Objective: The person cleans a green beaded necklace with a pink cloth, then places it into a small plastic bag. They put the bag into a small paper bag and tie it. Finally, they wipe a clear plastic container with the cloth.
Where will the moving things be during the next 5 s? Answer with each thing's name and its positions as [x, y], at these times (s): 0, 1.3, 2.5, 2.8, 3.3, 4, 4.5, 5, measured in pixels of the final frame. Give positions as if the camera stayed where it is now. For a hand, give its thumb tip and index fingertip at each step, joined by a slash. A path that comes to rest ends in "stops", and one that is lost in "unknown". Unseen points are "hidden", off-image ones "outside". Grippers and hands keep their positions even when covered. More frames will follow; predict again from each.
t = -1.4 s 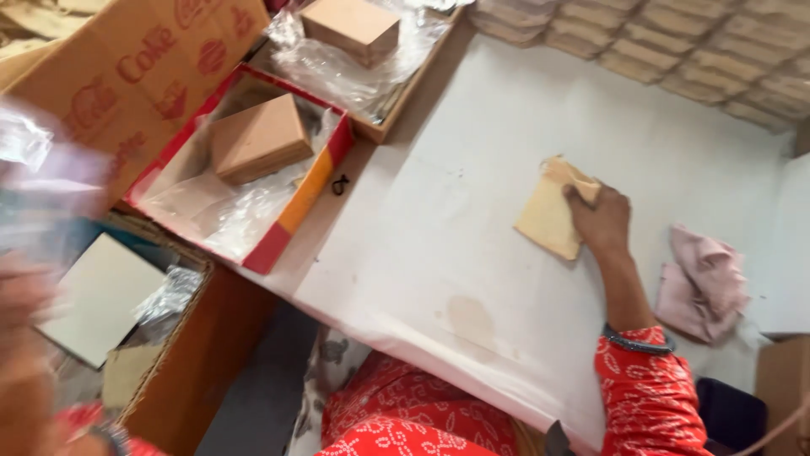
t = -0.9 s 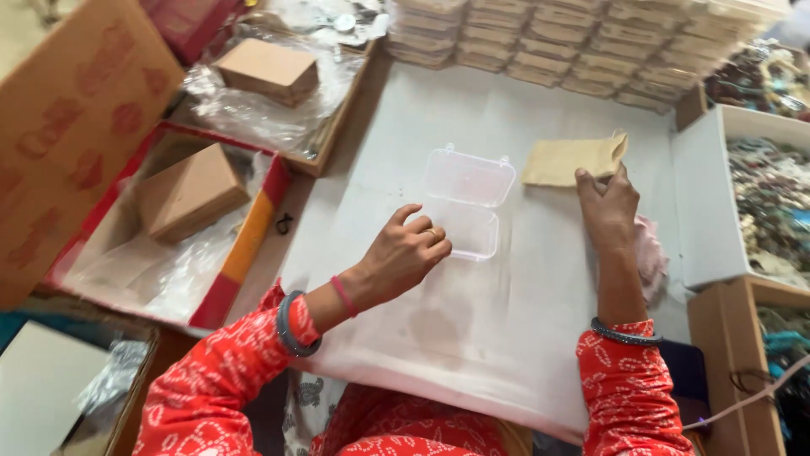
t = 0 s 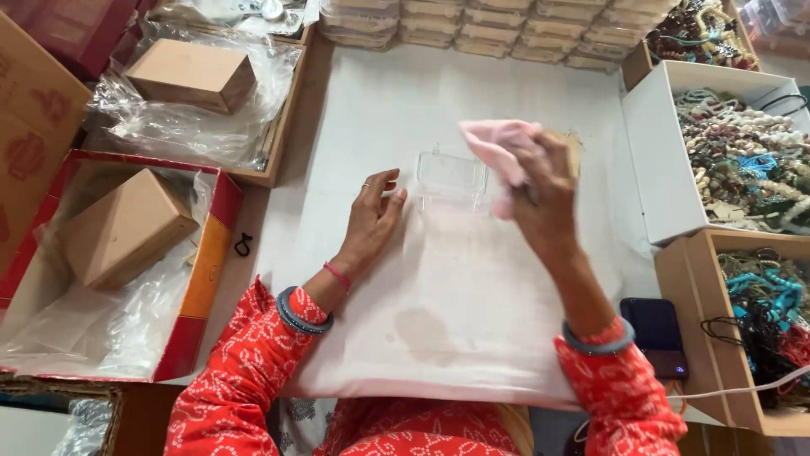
pink cloth: [502, 152] [434, 199] [444, 214] [426, 207] [434, 223] [438, 282] [449, 270] [444, 260]
left hand: [402, 191]/[398, 173] [434, 195]/[445, 180] [421, 190]/[424, 156] [416, 186]/[413, 150] [433, 200]/[445, 188] [435, 202]/[443, 194] [442, 209]/[451, 192] [436, 202]/[445, 184]
right hand: [509, 178]/[509, 145] [443, 220]/[448, 188] [452, 224]/[446, 203] [451, 224]/[443, 200] [442, 232]/[443, 200] [432, 258]/[423, 236] [452, 241]/[455, 220] [452, 228]/[460, 195]

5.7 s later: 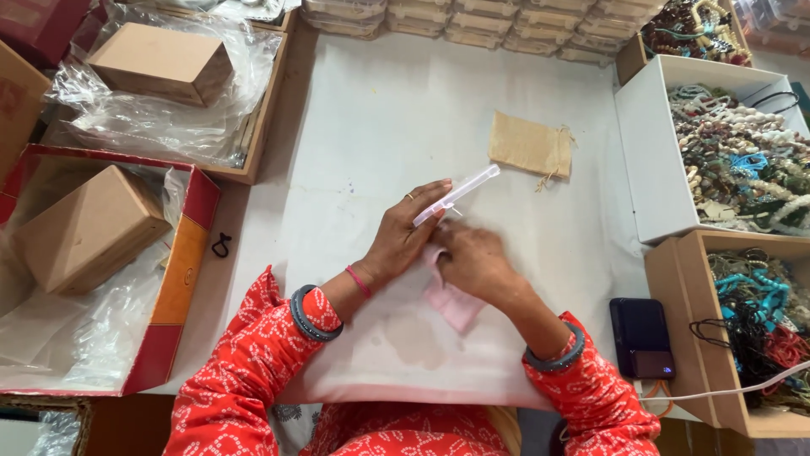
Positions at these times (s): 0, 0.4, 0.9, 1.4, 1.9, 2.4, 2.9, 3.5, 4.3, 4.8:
clear plastic hinged container: [452, 206] [467, 212] [391, 168] [404, 172] [421, 183] [443, 205] [443, 197] [416, 186] [430, 187] [436, 203]
pink cloth: [453, 298] [473, 288] [471, 228] [456, 218] [480, 204] [476, 229] [488, 214] [469, 217] [445, 211] [508, 196]
left hand: [439, 207]/[448, 185] [440, 221]/[452, 188] [372, 163]/[370, 146] [393, 171]/[403, 162] [407, 178]/[420, 170] [434, 193]/[446, 176] [433, 190]/[435, 166] [404, 188]/[395, 163] [415, 205]/[434, 202] [410, 205]/[427, 178]
right hand: [445, 253]/[433, 230] [455, 246]/[453, 235] [459, 212]/[450, 198] [452, 224]/[450, 185] [472, 215]/[470, 190] [495, 214]/[493, 193] [500, 200]/[495, 184] [473, 222]/[472, 207] [448, 225]/[437, 205] [520, 180]/[522, 164]

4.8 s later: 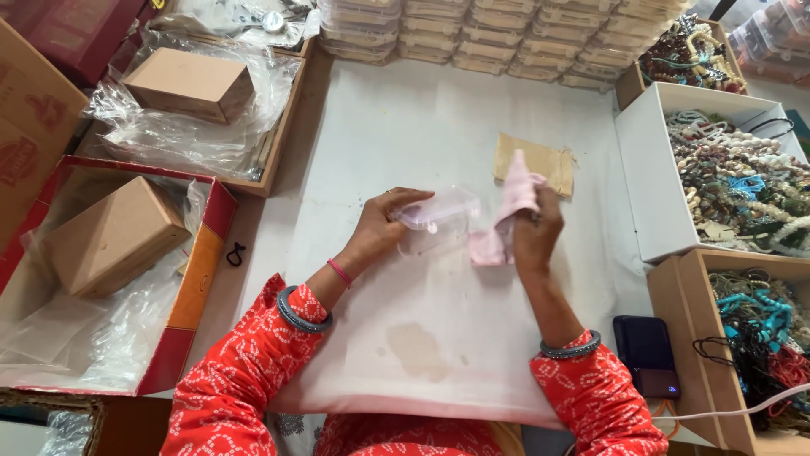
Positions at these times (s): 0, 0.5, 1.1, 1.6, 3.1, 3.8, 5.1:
clear plastic hinged container: [439, 219] [443, 233] [442, 237] [440, 223] [453, 238] [447, 240] [446, 228]
pink cloth: [509, 213] [470, 226] [461, 217] [491, 222] [471, 220] [456, 230] [478, 248]
left hand: [415, 221]/[430, 196] [423, 238]/[431, 196] [422, 230]/[429, 213] [423, 205]/[428, 196] [443, 226]/[449, 206] [428, 210]/[448, 196] [434, 216]/[445, 195]
right hand: [521, 198]/[522, 183] [484, 225]/[478, 204] [462, 238]/[459, 207] [500, 217]/[492, 193] [469, 221]/[470, 200] [452, 242]/[444, 212] [443, 251]/[443, 235]

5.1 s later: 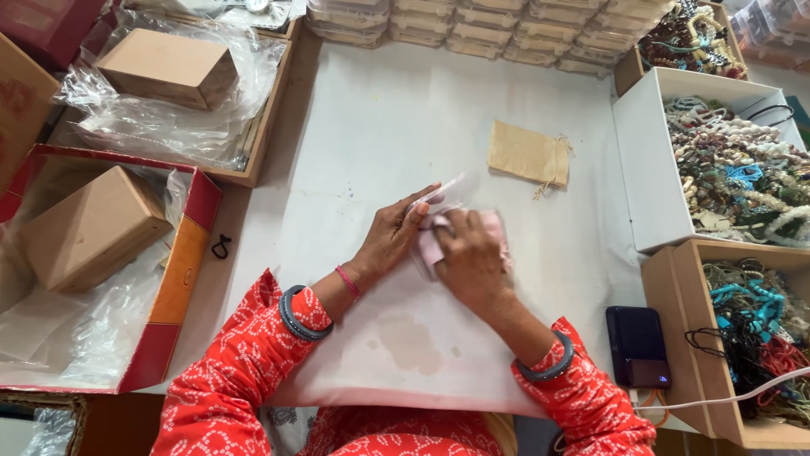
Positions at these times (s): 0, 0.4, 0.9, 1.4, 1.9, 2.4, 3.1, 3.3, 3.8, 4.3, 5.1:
clear plastic hinged container: [438, 218] [424, 210] [439, 206] [457, 213] [455, 220] [435, 223] [421, 221] [418, 224] [435, 207] [442, 200] [433, 214]
pink cloth: [471, 238] [468, 211] [475, 244] [489, 227] [458, 248] [461, 202] [445, 214] [446, 212] [479, 213] [438, 227] [460, 211]
left hand: [426, 206]/[437, 185] [402, 185]/[414, 159] [425, 204]/[426, 165] [435, 228]/[451, 184] [430, 226]/[453, 195] [417, 224]/[437, 198] [408, 222]/[408, 202] [404, 217]/[407, 202] [399, 207]/[405, 189] stops
right hand: [435, 242]/[435, 225] [466, 224]/[455, 198] [425, 252]/[415, 234] [452, 230]/[455, 208] [454, 246]/[449, 235] [473, 209]/[465, 188] [426, 225]/[412, 206] [426, 214]/[419, 199] [479, 205]/[478, 196] [436, 241]/[418, 220] [456, 218]/[459, 197]

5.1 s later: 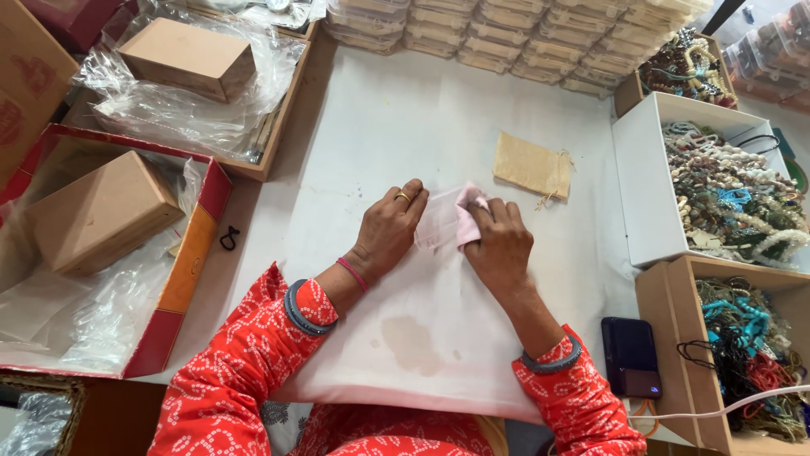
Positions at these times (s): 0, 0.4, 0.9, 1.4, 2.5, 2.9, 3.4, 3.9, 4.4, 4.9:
clear plastic hinged container: [443, 218] [450, 208] [430, 216] [441, 216] [443, 208] [442, 214] [447, 217] [433, 204] [412, 183] [418, 189]
pink cloth: [470, 217] [448, 245] [474, 226] [484, 213] [487, 217] [489, 206] [486, 217] [471, 210] [445, 230] [450, 243]
left hand: [409, 212]/[422, 190] [409, 210]/[420, 184] [413, 207]/[408, 156] [438, 236]/[424, 164] [437, 224]/[433, 195] [438, 230]/[435, 203] [442, 221]/[441, 191] [416, 194]/[427, 181] [389, 180]/[387, 166] [397, 182]/[403, 166]
right hand: [464, 224]/[469, 203] [442, 251]/[443, 228] [470, 234]/[471, 210] [462, 218]/[462, 204] [494, 214]/[486, 196] [492, 219]/[489, 185] [490, 206]/[489, 201] [464, 223]/[468, 199] [445, 247]/[439, 218] [453, 244]/[446, 231]

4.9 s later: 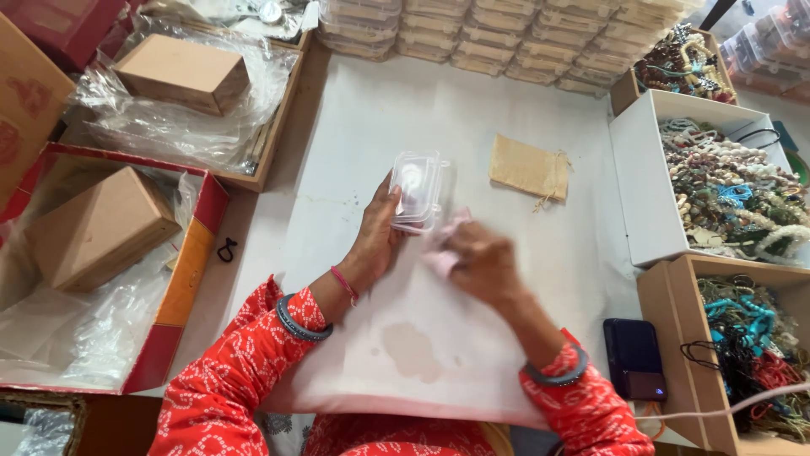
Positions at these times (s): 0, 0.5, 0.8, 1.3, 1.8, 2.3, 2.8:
clear plastic hinged container: [416, 191] [439, 217] [451, 238] [452, 206] [443, 199] stops
pink cloth: [447, 246] [632, 231] stops
tan drawstring pouch: [529, 168] [529, 168] [529, 168] [529, 168] [536, 171] [549, 159] [513, 229]
left hand: [396, 185]/[402, 169] [406, 185]/[435, 199] [415, 191]/[431, 193] [432, 231]/[431, 208] [432, 230]/[430, 198] [433, 229]/[430, 200] [466, 260]/[462, 210]
right hand: [453, 246]/[445, 233] [513, 215]/[531, 176] [475, 220]/[475, 210] [500, 190]/[502, 175] [548, 190]/[571, 187] [574, 166]/[587, 162] [541, 224]/[550, 176]

